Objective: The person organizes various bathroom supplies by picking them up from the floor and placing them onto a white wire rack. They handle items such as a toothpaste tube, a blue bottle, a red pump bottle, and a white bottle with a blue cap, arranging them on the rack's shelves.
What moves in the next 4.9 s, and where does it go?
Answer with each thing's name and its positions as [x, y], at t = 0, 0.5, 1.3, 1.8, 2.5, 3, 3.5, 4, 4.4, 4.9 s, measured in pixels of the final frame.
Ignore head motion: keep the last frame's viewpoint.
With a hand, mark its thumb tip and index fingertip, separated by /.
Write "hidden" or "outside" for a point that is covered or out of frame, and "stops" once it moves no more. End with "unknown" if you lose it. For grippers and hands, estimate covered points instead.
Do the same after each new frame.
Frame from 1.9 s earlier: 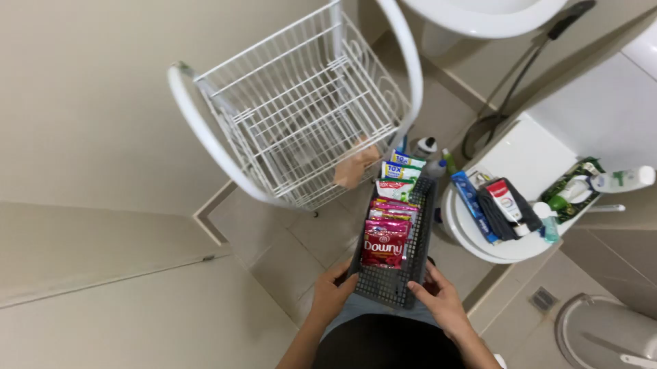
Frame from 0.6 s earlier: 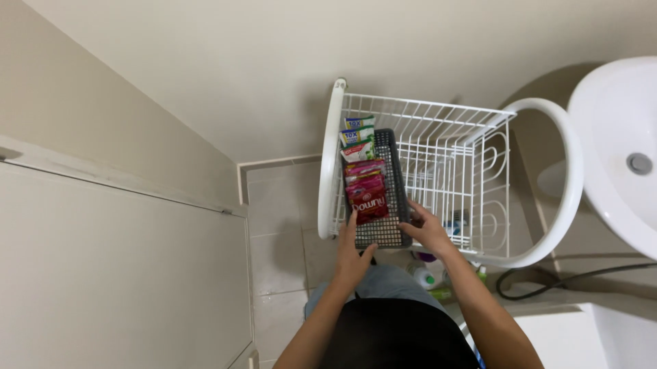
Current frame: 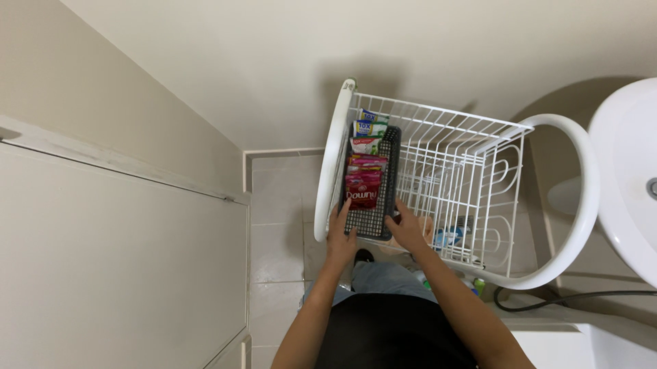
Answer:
gray plastic basket with sachets: [371, 182] [361, 181] [355, 197] stops
left hand: [353, 225]/[350, 195] [373, 244]/[366, 219] [348, 264]/[353, 266] [357, 343]/[331, 340] outside outside outside outside outside outside
right hand: [382, 217]/[390, 194] [372, 215]/[381, 196] [369, 268]/[376, 260] [373, 357]/outside outside outside outside outside outside outside

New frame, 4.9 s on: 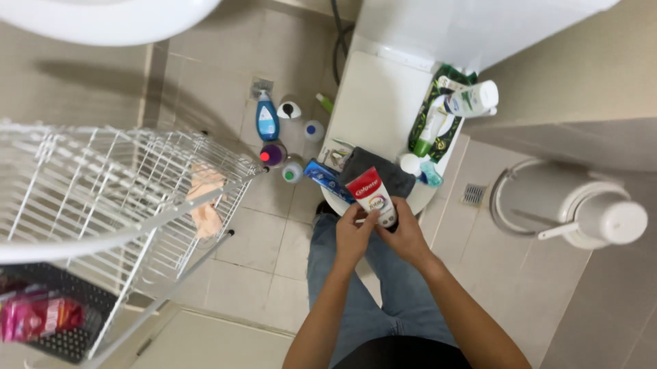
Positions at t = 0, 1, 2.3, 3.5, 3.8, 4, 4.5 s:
red and white toothpaste tube: [373, 197] [105, 313] outside outside outside outside outside
left hand: [379, 212]/[372, 203] [120, 316]/[115, 306] outside outside outside outside outside
right hand: [372, 226]/[383, 202] [132, 320]/[116, 295] [19, 156]/[14, 137] outside/[3, 111] outside/[11, 122] outside [9, 148]/[5, 117]

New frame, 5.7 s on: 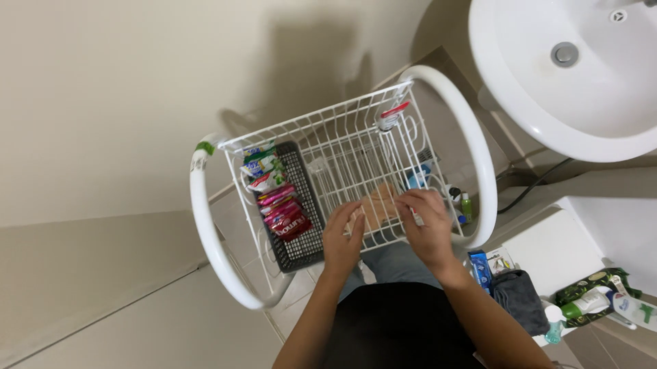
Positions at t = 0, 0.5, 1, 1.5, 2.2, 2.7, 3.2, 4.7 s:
white wire rack: [339, 181] [339, 181] [338, 188] [324, 175] [305, 181] [309, 193] stops
left hand: [364, 214]/[362, 200] [245, 264]/[208, 251] [230, 251]/[220, 240] [222, 241]/[204, 242] [206, 261]/[189, 264] [282, 251]/[272, 241] [434, 279]/[430, 256] [426, 226]/[427, 214]
right hand: [396, 202]/[395, 197] [468, 183]/[501, 164] [463, 160]/[472, 160] [431, 125]/[439, 125] [402, 130]/[410, 130] [407, 186]/[437, 154] [446, 289]/[457, 266] [439, 224]/[441, 221]

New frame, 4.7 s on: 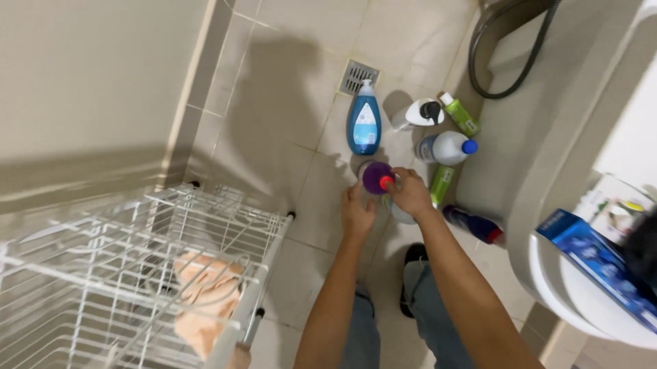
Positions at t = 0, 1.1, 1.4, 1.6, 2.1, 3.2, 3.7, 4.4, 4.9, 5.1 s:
blue pump bottle: [364, 123] [368, 145] [361, 154] [361, 145] [346, 201] hidden outside outside outside outside
left hand: [371, 201]/[360, 181] [375, 164]/[357, 159] [371, 168]/[359, 166] [369, 175]/[357, 165] [394, 267]/[376, 240] outside outside outside outside outside
right hand: [387, 184]/[392, 173] [364, 152]/[380, 150] [354, 153]/[373, 149] [356, 153]/[378, 145] [369, 208]/[366, 202] outside outside outside outside outside

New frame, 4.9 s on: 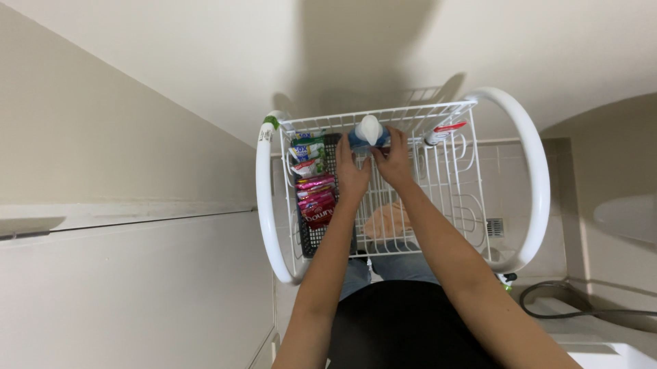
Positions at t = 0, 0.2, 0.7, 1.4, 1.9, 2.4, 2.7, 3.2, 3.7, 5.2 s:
blue pump bottle: [369, 136] [370, 136] [306, 140] stops
left hand: [367, 155]/[344, 131] [370, 156]/[343, 131] [376, 178]/[359, 153] [382, 339]/[402, 321] outside outside outside outside outside outside
right hand: [373, 144]/[385, 124] [374, 146]/[391, 123] [377, 165]/[394, 145] [387, 328]/[395, 321] outside outside outside outside outside outside

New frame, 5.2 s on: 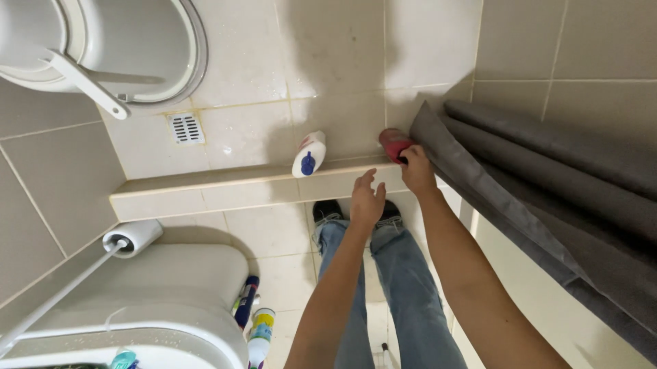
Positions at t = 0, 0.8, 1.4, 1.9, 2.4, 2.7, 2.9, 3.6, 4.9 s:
red pump bottle: [396, 146] [399, 180] outside outside outside outside outside outside outside
left hand: [381, 183]/[372, 170] [378, 206]/[362, 178] outside outside outside outside outside outside outside
right hand: [402, 165]/[401, 157] [429, 211]/[420, 211] outside outside outside outside outside outside outside

